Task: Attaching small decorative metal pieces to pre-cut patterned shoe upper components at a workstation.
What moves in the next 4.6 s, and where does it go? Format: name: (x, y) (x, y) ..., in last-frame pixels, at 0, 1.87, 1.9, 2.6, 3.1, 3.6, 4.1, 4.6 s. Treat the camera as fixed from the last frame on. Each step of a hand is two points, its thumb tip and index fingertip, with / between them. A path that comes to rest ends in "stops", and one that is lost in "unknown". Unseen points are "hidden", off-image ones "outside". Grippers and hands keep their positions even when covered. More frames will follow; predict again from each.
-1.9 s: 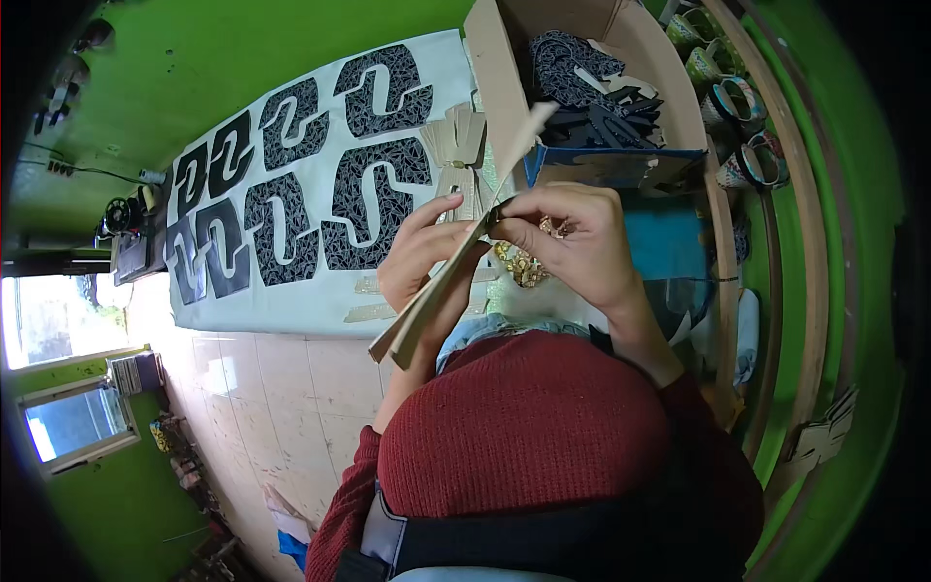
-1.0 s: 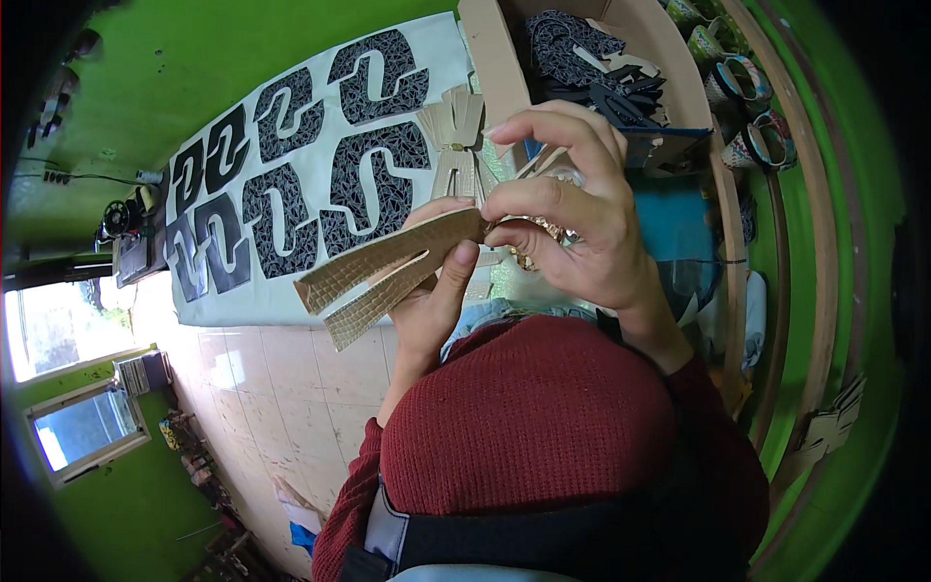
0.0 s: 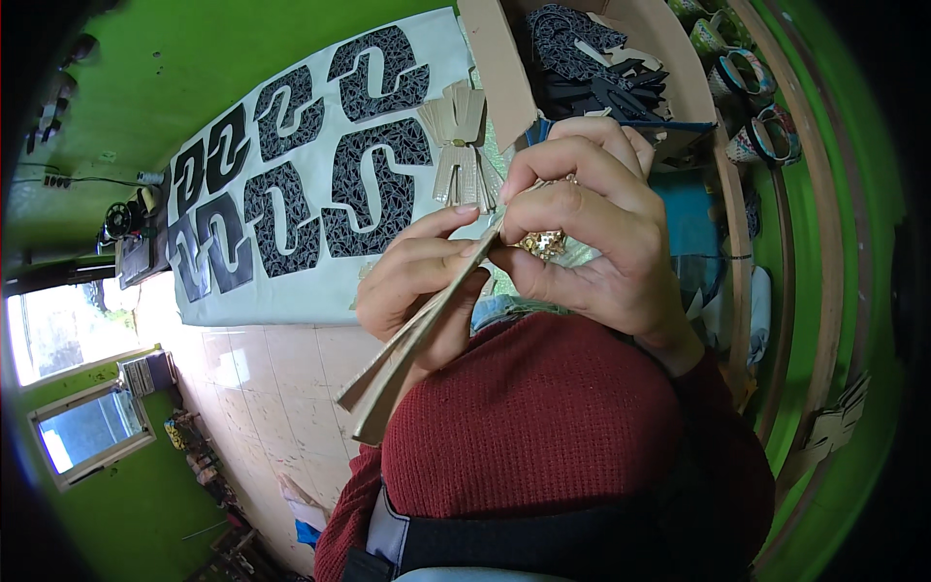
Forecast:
beige croc-pattern X-shaped shoe upper: (493, 228) (473, 225) (473, 224) (464, 226) (466, 222) (467, 225) (477, 240) (498, 234)
left hand: (496, 268)/(476, 254) (434, 236)/(432, 233) (433, 237)/(430, 232) (417, 233)/(425, 240) (422, 237)/(422, 233) (442, 247)/(424, 242) (470, 262)/(459, 240) (391, 234)/(399, 205)
right hand: (511, 257)/(522, 226) (493, 237)/(508, 233) (493, 236)/(507, 234) (479, 243)/(485, 218) (487, 246)/(506, 219) (487, 248)/(503, 227) (508, 224)/(490, 220) (515, 253)/(506, 260)

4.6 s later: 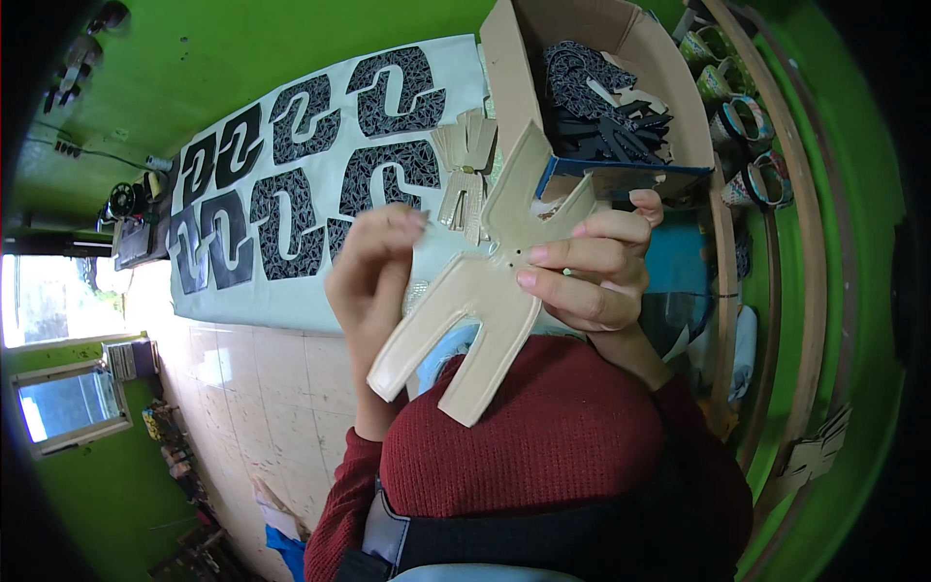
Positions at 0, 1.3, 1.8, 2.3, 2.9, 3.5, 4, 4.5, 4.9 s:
beige croc-pattern X-shaped shoe upper: (509, 260) (509, 245) (500, 214) (490, 198) (483, 203) (492, 218) (495, 219) (498, 232) (495, 241)
small gold metal ornament: hidden hidden hidden hidden (492, 209) (503, 230) (497, 228) (501, 237) (497, 248)
left hand: (408, 250)/(421, 224) (497, 265)/(491, 251) (490, 235)/(489, 221) (455, 210)/(464, 205) (478, 223)/(438, 181) (481, 238)/(477, 220) (475, 240)/(482, 222) (485, 245)/(493, 245) (482, 247)/(489, 254)
right hand: (522, 279)/(516, 284) (523, 255)/(528, 254) (519, 219)/(514, 205) (503, 197)/(503, 182) (500, 202)/(507, 187) (509, 231)/(508, 215) (504, 236)/(510, 225) (502, 248)/(507, 225) (501, 256)/(502, 233)

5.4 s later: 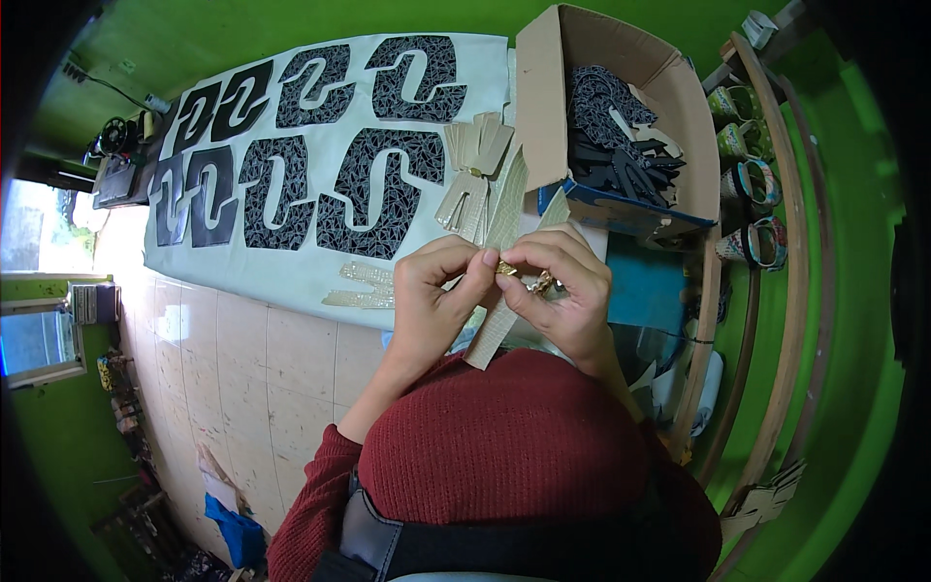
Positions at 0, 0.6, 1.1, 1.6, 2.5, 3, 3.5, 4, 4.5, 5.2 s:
beige croc-pattern X-shaped shoe upper: (500, 259) (504, 257) (520, 256) (500, 233) (509, 248) (504, 254) (506, 266) (510, 258) (519, 260) (501, 262)
small gold metal ornament: (506, 269) (510, 258) (533, 263) (516, 246) (517, 258) (515, 257) (515, 269) (519, 260) (528, 267) (508, 269)
left hand: (491, 255)/(492, 269) (495, 252)/(498, 265) (497, 252)/(508, 245) (494, 245)/(494, 223) (483, 247)/(481, 231) (475, 259)/(478, 228) (483, 273)/(490, 264) (508, 269)/(491, 257) (517, 271)/(504, 260) (495, 258)/(493, 254)
right hand: (505, 273)/(514, 254) (501, 272)/(516, 251) (527, 275)/(538, 261) (525, 253)/(531, 242) (521, 262)/(531, 249) (514, 271)/(525, 258) (515, 281)/(529, 266) (522, 271)/(542, 253) (525, 271)/(545, 256) (514, 271)/(533, 268)

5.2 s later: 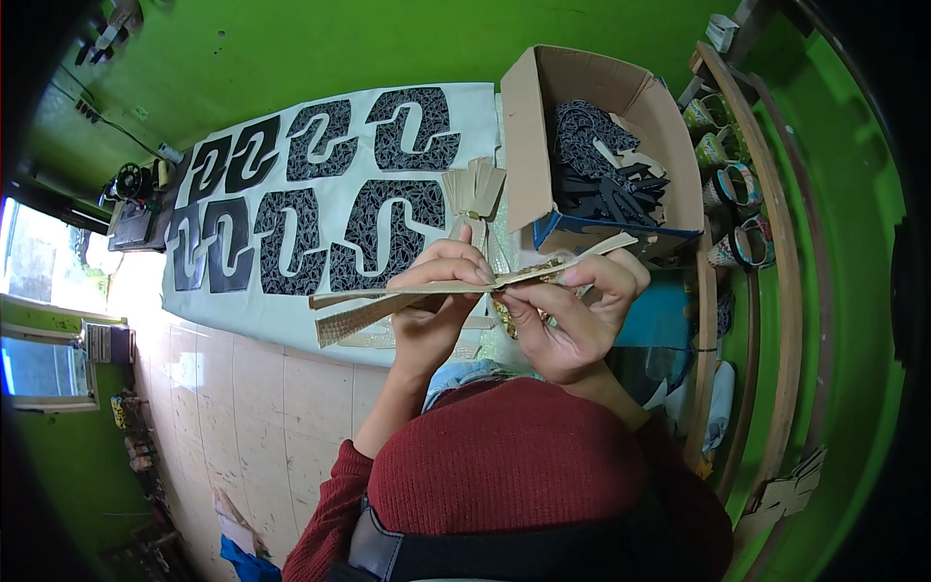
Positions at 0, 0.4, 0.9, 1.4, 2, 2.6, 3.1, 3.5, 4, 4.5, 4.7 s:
beige croc-pattern X-shaped shoe upper: (492, 287) (496, 304) (507, 314) (508, 311) (491, 273) (490, 264) (492, 269) (476, 272) (463, 230) (464, 209) (465, 210)
small gold metal ornament: (498, 292) hidden hidden hidden (499, 278) (496, 270) (495, 272) (479, 277) (464, 232) (467, 210) hidden
left hand: (487, 284)/(484, 280) (482, 300)/(479, 301) (484, 352)/(490, 341) (487, 335)/(493, 321) (487, 286)/(484, 268) (479, 275)/(479, 269) (488, 285)/(483, 272) (474, 282)/(472, 268) (457, 233)/(459, 222) (468, 207)/(462, 193) (462, 208)/(454, 199)
right hand: (504, 294)/(518, 289) (514, 294)/(508, 299) (514, 322)/(523, 333) (521, 315)/(530, 326) (502, 280)/(548, 277) (507, 281)/(507, 251) (504, 275)/(503, 262) (496, 289)/(497, 269) (498, 314)/(498, 289) (504, 336)/(500, 314) (501, 337)/(495, 316)

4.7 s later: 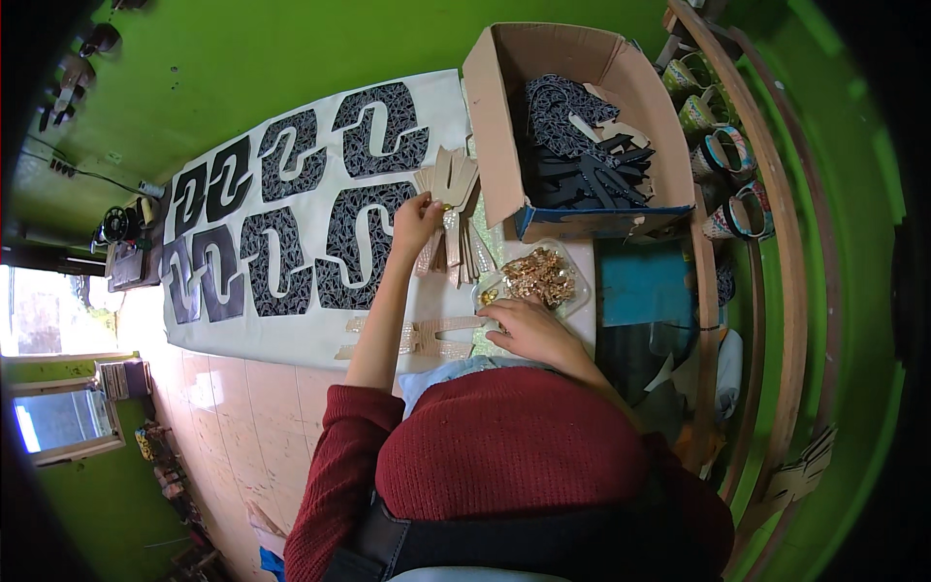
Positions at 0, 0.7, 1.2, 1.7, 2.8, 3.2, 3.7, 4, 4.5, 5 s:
beige croc-pattern X-shaped shoe upper: (444, 207) (445, 207) (453, 215) (448, 212) (446, 225) (442, 233) (443, 249) (450, 266) (448, 281) (446, 285)
small gold metal ornament: hidden hidden hidden hidden hidden hidden (448, 252) (456, 272) (455, 285) (453, 287)
left hand: (440, 205)/(431, 196) (439, 208)/(425, 201) (455, 216)/(435, 203) (445, 214)/(430, 210) (447, 228)/(432, 225) (443, 244)/(443, 240) (438, 258)/(435, 239) (449, 284)/(448, 264) (442, 299)/(444, 275) (442, 303)/(440, 281)
right hand: (491, 336)/(484, 314) (497, 333)/(490, 315) (497, 332)/(490, 314) (502, 330)/(497, 311) (458, 233)/(456, 223) (450, 234)/(449, 229) (463, 248)/(460, 239) (467, 271)/(478, 257) (474, 280)/(491, 280) (471, 288)/(501, 291)

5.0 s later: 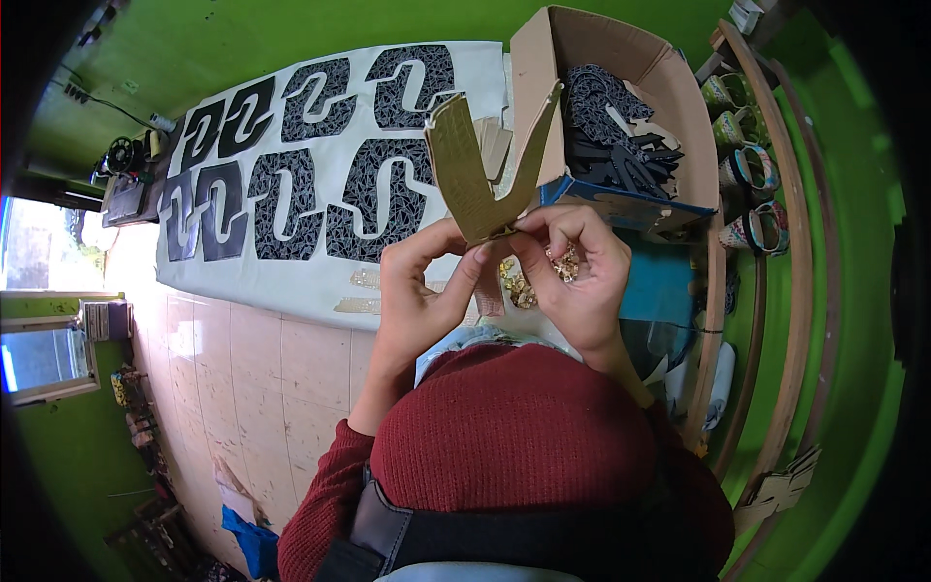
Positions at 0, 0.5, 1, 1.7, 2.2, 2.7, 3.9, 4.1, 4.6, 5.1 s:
beige croc-pattern X-shaped shoe upper: (492, 231) (491, 237) (497, 238) (498, 246) (491, 253) (490, 254) (493, 235) (490, 236) (489, 238) (481, 228)
small gold metal ornament: (499, 234) (501, 245) (505, 246) (507, 256) (499, 255) (499, 256) (495, 241) (491, 243) (489, 242) (484, 231)
left hand: (483, 250)/(485, 227) (481, 233)/(482, 232) (489, 238)/(490, 228) (483, 254)/(483, 238) (481, 253)/(480, 242) (474, 257)/(469, 259) (479, 237)/(481, 234) (473, 235)/(481, 229) (483, 247)/(483, 233) (475, 229)/(477, 220)
right hand: (517, 238)/(549, 244) (522, 245)/(524, 231) (530, 242)/(523, 229) (521, 254)/(526, 235) (514, 256)/(521, 240) (497, 269)/(522, 213) (509, 235)/(506, 233) (506, 238)/(502, 234) (503, 248)/(510, 229) (488, 241)/(490, 225)

